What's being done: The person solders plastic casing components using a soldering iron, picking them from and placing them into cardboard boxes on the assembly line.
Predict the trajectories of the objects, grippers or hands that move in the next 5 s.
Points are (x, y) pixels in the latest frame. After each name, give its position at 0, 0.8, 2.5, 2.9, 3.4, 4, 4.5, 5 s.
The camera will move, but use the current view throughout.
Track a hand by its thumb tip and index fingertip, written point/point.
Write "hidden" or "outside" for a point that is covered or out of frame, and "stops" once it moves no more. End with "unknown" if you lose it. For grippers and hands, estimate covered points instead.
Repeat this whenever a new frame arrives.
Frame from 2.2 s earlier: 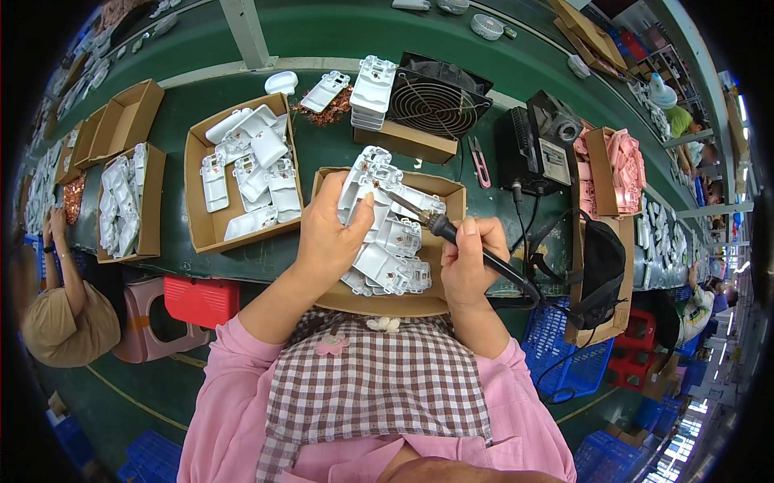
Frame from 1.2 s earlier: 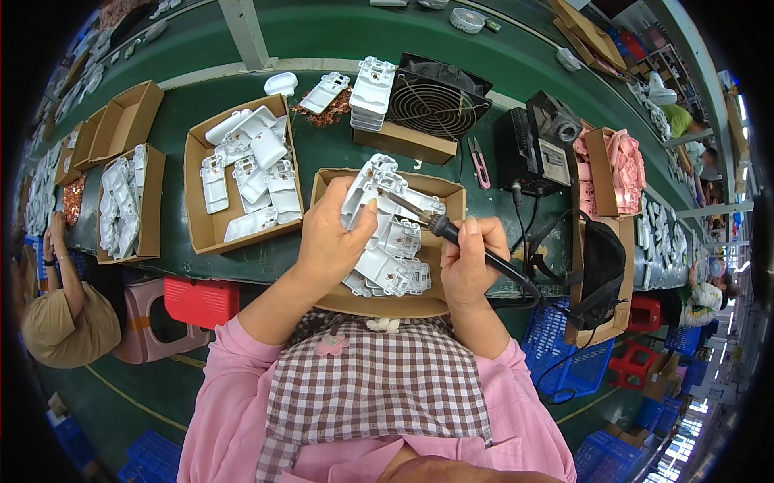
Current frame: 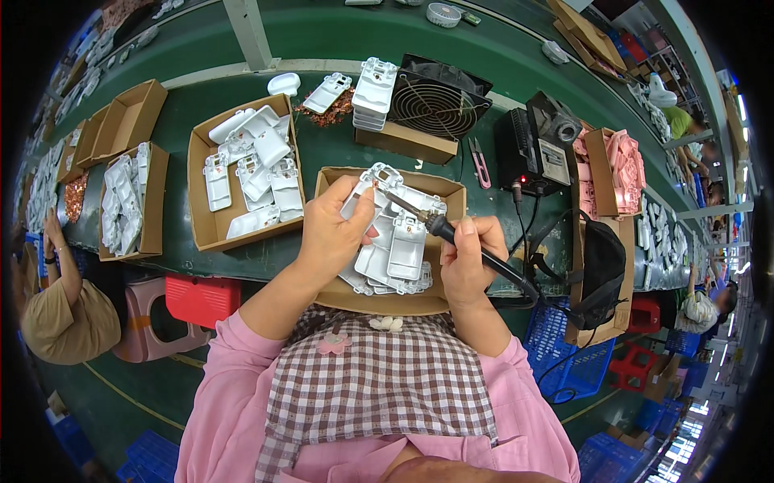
black soldering iron: (444, 228) (446, 227) (466, 224) (466, 222) (460, 222) stops
stack of white plastic casings: hidden hidden (230, 153) (273, 179) (286, 179) (244, 214) (236, 220) (228, 225)
left hand: (373, 194)/(379, 192) (376, 199)/(381, 200) (222, 157)/(217, 143) (264, 185)/(271, 179) (288, 190)/(276, 165) (238, 223)/(244, 194) (223, 234)/(227, 213) (211, 228)/(217, 212)
right hand: (463, 223)/(461, 234) (469, 220)/(465, 234) (487, 213)/(481, 229) (487, 210)/(483, 228) (480, 209)/(477, 224) stops

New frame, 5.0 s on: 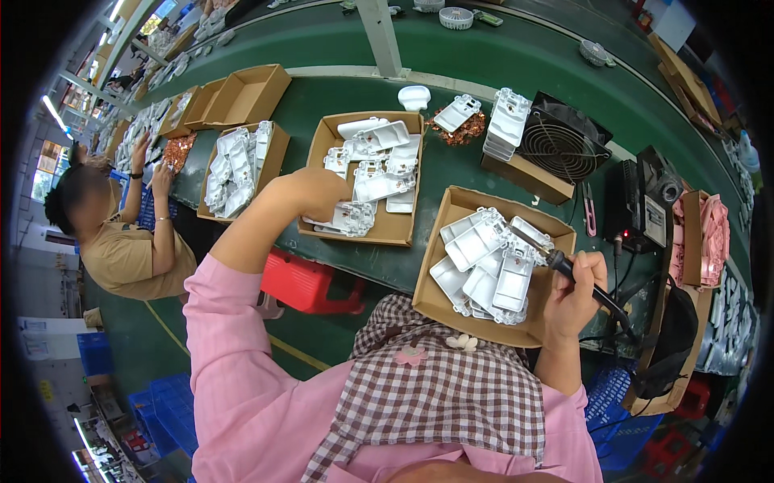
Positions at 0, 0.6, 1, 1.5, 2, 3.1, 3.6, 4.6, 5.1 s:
stack of white plastic casings: (342, 217) (352, 230) (340, 196) (343, 182) (339, 176) (379, 199) (350, 175) (487, 210) (489, 209)
left hand: (325, 216)/(333, 202) (341, 247)/(349, 220) (327, 205)/(331, 183) (342, 192)/(335, 176) (335, 190)/(335, 163) (366, 218)/(370, 173) (354, 196)/(345, 169) (499, 229)/(486, 201) (499, 229)/(488, 201)
right hand: (585, 255)/(578, 269) (583, 256)/(578, 271) (583, 255)/(578, 268) (578, 258)/(574, 269) (578, 260)/(575, 272) (588, 257)/(580, 270) (591, 261)/(584, 273) (573, 269)/(575, 277) (567, 262)/(571, 276)

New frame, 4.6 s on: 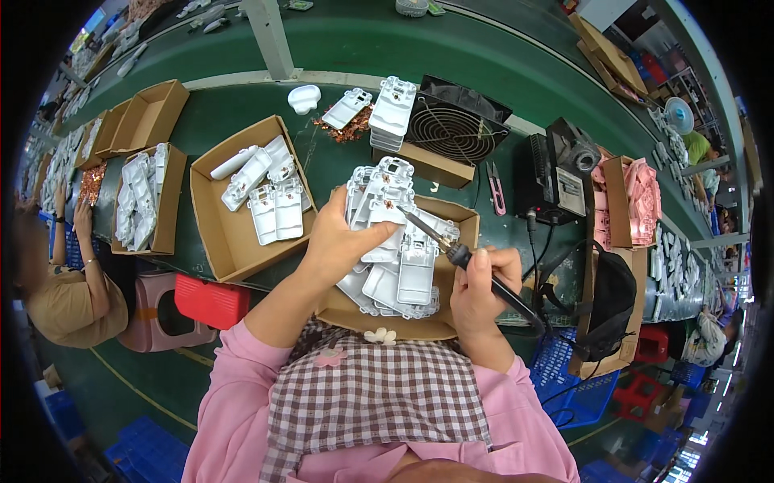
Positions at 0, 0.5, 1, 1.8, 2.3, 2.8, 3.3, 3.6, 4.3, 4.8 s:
black soldering iron: (462, 257) (457, 252) (454, 251) (454, 251) (470, 256) (478, 257) (466, 251) stops
left hand: (392, 224)/(377, 196) (392, 224)/(380, 196) (393, 224)/(380, 199) (397, 229)/(385, 200) (396, 231)/(386, 200) (393, 227)/(393, 201) (382, 225)/(373, 196) stops
right hand: (478, 255)/(483, 262) (470, 248)/(477, 261) (469, 248)/(474, 258) (467, 246)/(474, 258) (485, 251)/(488, 264) (500, 261)/(499, 270) (480, 248)/(485, 261) stops

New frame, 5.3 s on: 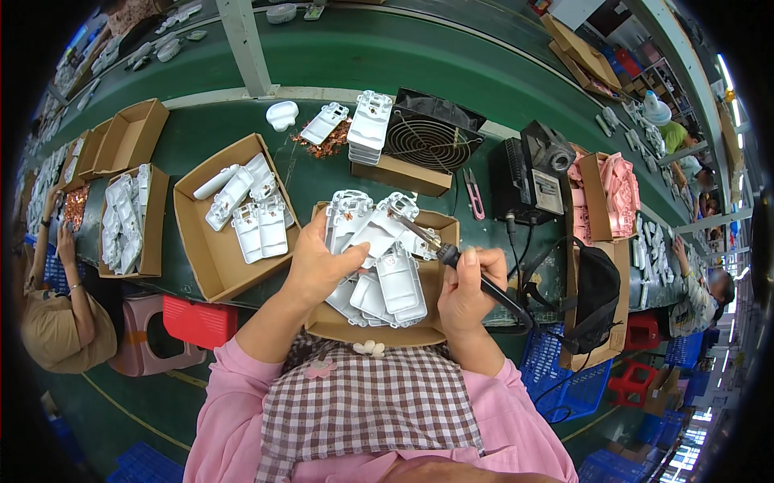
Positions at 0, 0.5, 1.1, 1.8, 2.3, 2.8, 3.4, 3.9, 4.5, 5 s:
black soldering iron: (450, 256) (458, 258) (436, 267) (433, 263) (433, 262) (432, 261) (439, 261) (427, 261) stops
left hand: (367, 245)/(359, 218) (372, 245)/(362, 215) (365, 231)/(367, 220) (365, 232)/(365, 218) (369, 236)/(369, 222) (367, 238)/(368, 223) (353, 222)/(361, 220) (356, 225)/(364, 222) (355, 225)/(365, 224) (360, 233)/(366, 230)
right hand: (467, 253)/(471, 265) (475, 255)/(476, 266) (450, 261)/(456, 274) (447, 256)/(454, 270) (448, 257)/(455, 268) (447, 255)/(454, 268) (466, 271)/(462, 264) (453, 258)/(445, 264) stops

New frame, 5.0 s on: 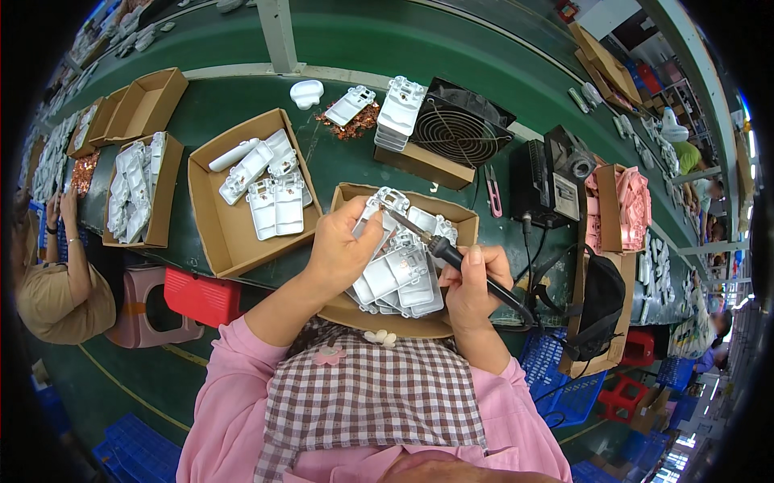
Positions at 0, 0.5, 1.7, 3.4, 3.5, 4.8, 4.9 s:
black soldering iron: (444, 250) (458, 253) (453, 253) (460, 254) (459, 254) (471, 264) (465, 260)
stack of white plastic casings: (247, 171) (247, 171) (239, 164) (269, 204) (269, 204) (381, 208) (375, 209)
left hand: (381, 218)/(386, 216) (379, 217)/(381, 214) (220, 174)/(227, 174) (269, 210)/(259, 196) (275, 211)/(263, 197) (395, 229)/(384, 196) (393, 228)/(380, 195)
right hand: (473, 252)/(463, 258) (486, 253)/(475, 259) (481, 252)/(471, 258) (487, 249)/(479, 260) (487, 250)/(479, 259) (500, 268)/(490, 265) (495, 265)/(485, 265)

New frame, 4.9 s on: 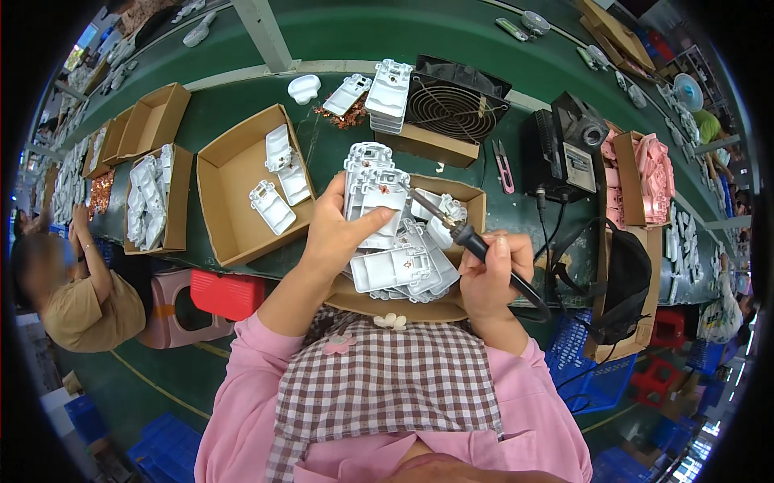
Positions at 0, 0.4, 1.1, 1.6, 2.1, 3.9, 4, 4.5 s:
black soldering iron: (469, 239) (455, 234) (454, 232) (472, 243) (470, 245) (453, 238) (447, 236) (446, 236)
stack of white plastic casings: (375, 193) (373, 188) (374, 189) (376, 194) (377, 189) (379, 175) stops
left hand: (393, 210)/(379, 179) (389, 206)/(375, 175) (389, 207)/(377, 175) (377, 199)/(378, 171) (384, 201)/(382, 176) (373, 194)/(379, 169) (374, 195)/(380, 171) (373, 200)/(380, 167)
right hand: (500, 242)/(491, 242) (485, 234)/(477, 240) (484, 232)/(476, 238) (504, 248)/(493, 247) (503, 251)/(492, 249) (487, 240)/(478, 243) (477, 235)/(472, 240) (476, 233)/(469, 240)

